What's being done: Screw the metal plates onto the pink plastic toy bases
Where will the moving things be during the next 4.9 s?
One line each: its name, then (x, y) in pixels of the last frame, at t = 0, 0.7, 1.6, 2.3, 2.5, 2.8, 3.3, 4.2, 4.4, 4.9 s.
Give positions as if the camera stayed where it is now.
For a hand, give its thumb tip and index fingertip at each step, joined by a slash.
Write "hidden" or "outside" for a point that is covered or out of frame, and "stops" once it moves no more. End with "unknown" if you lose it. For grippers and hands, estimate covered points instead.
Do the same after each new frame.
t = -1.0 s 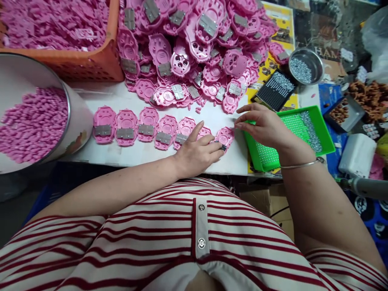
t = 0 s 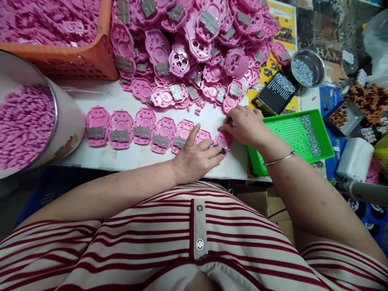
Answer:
left hand: (219, 157)/(224, 157) (221, 156)/(224, 155) (221, 154)/(226, 151) (207, 139)/(209, 145) (207, 153)/(206, 143) (203, 157)/(205, 148) (203, 157)/(205, 148) (203, 157)/(204, 146) (196, 155)/(195, 137) (189, 151)/(189, 139)
right hand: (220, 126)/(226, 123) (221, 123)/(230, 126) (216, 100)/(220, 104) (211, 142)/(212, 141) (209, 121)/(210, 122) (204, 123)/(206, 127) (202, 122)/(206, 124) (208, 109)/(208, 111) (208, 109)/(205, 105) (193, 110)/(191, 111)

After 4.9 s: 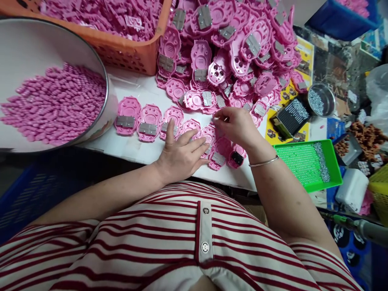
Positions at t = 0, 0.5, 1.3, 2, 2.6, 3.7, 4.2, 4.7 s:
left hand: (208, 157)/(211, 146) (208, 160)/(208, 149) (208, 160)/(209, 151) (207, 160)/(209, 151) (207, 159)/(209, 151) (192, 150)/(193, 140) stops
right hand: (218, 120)/(214, 119) (211, 123)/(207, 124) (206, 123)/(213, 129) (205, 124)/(210, 129) (207, 122)/(213, 129) (219, 114)/(219, 113) (193, 115)/(196, 118) (190, 119)/(195, 119)

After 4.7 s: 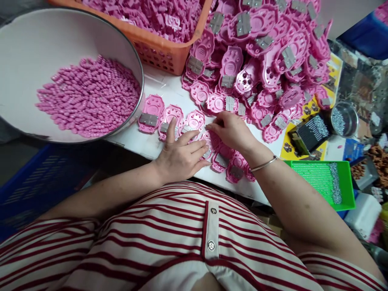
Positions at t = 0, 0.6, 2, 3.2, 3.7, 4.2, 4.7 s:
left hand: (209, 160)/(208, 149) (209, 161)/(208, 150) (189, 148)/(192, 143) stops
right hand: (207, 125)/(212, 126) (241, 121)/(239, 119) (198, 111)/(198, 116) (193, 111)/(196, 114) (193, 111)/(197, 114) (194, 110)/(198, 109) (226, 119)/(222, 118)

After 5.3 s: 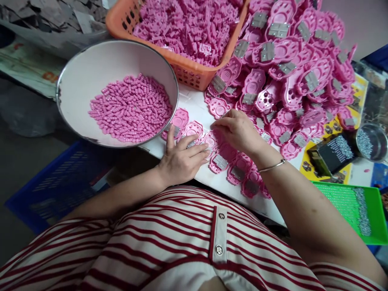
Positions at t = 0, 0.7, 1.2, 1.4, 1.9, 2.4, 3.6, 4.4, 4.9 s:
white enamel bowl of pink pegs: (118, 94) (118, 94) (118, 94) (118, 94) (118, 94) (123, 91) (100, 90) (99, 87) (99, 87)
heap of pink toy bases with metal plates: (284, 78) (284, 78) (284, 78) (284, 78) (284, 78) (284, 78) (284, 78) (304, 77) (297, 77)
left hand: (207, 159)/(211, 154) (209, 158)/(211, 154) (208, 158)/(211, 154) (208, 158)/(211, 154) (208, 159)/(211, 154) (200, 161)/(203, 157) (136, 131)/(127, 131) (264, 143)/(275, 140) (269, 117)/(278, 121)
right hand: (215, 126)/(211, 125) (218, 120)/(222, 120) (213, 121)/(219, 126) (212, 123)/(220, 131) (212, 124)/(217, 123) (170, 78)/(189, 74) (98, 46)/(131, 60) (269, 150)/(268, 156) (255, 130)/(251, 127)

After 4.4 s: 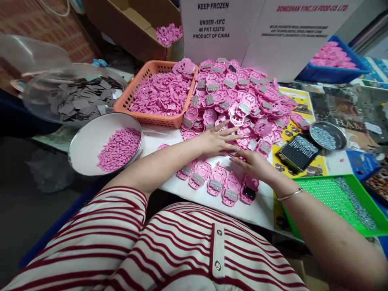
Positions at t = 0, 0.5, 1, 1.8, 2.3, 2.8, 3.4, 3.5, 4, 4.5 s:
left hand: (229, 153)/(238, 148) (230, 132)/(239, 134) (198, 149)/(204, 146) (173, 170)/(171, 158) (174, 174)/(172, 163) (175, 173)/(173, 162) (175, 172)/(175, 162) (175, 172)/(175, 161) (174, 172)/(175, 161) (174, 174)/(174, 164)
right hand: (229, 156)/(235, 162) (220, 144)/(220, 142) (219, 148)/(218, 141) (223, 153)/(226, 151) (228, 153)/(229, 154) (226, 148)/(227, 146) (171, 145)/(175, 148) (173, 146)/(175, 148) (173, 147)/(177, 149) (177, 140)/(182, 138)

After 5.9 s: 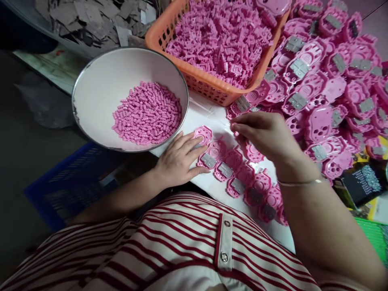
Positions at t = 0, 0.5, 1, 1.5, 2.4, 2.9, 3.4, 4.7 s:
handful of small pink plastic parts: hidden hidden hidden (238, 58) (248, 75) (197, 167) (196, 171) hidden
left hand: (210, 169)/(207, 148) (210, 167)/(207, 147) (210, 166)/(208, 147) (211, 172)/(209, 142) (190, 120)/(224, 133) (202, 139)/(208, 155) (215, 171)/(216, 168) (204, 170)/(212, 162)
right hand: (232, 125)/(231, 125) (201, 120)/(207, 124) (202, 123)/(209, 123) (230, 78)/(234, 45) (233, 81)/(228, 60) (221, 136)/(215, 129) (229, 124)/(225, 124) (218, 136)/(220, 135)

